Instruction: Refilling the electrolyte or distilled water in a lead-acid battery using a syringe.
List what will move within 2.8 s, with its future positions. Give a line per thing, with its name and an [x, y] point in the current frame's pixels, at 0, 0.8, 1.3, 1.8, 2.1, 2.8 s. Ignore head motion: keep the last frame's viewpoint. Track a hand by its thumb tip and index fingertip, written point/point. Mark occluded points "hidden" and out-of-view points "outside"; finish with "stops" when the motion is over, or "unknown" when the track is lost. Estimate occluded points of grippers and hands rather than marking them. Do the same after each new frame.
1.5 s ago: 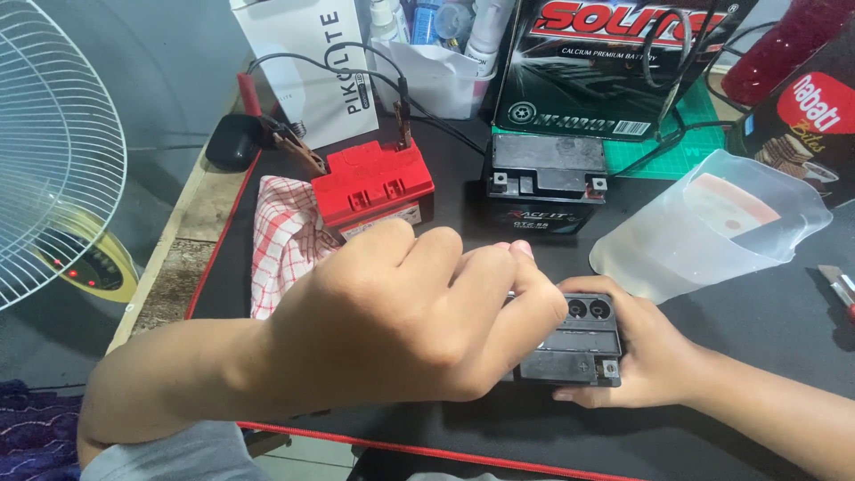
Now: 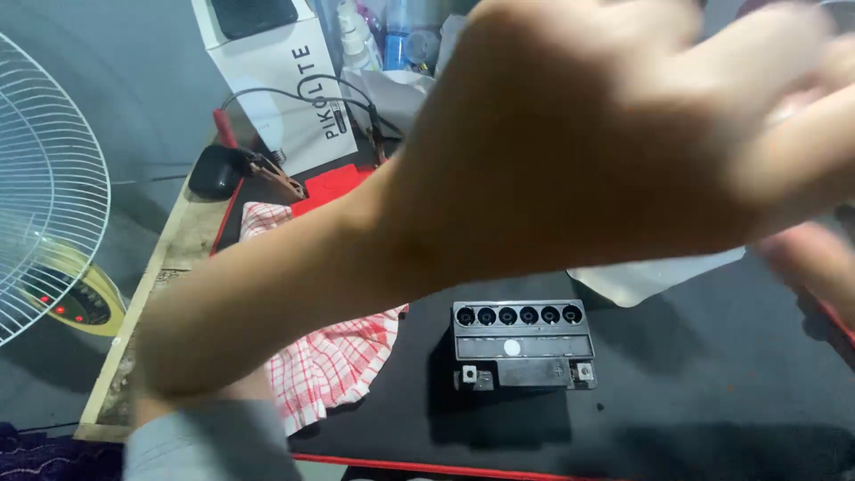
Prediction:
left hand: [799, 146]/[737, 160] [764, 138]/[755, 102] [719, 143]/[788, 97] [707, 161]/[796, 88] [714, 167]/[773, 106] [763, 145]/[735, 116]

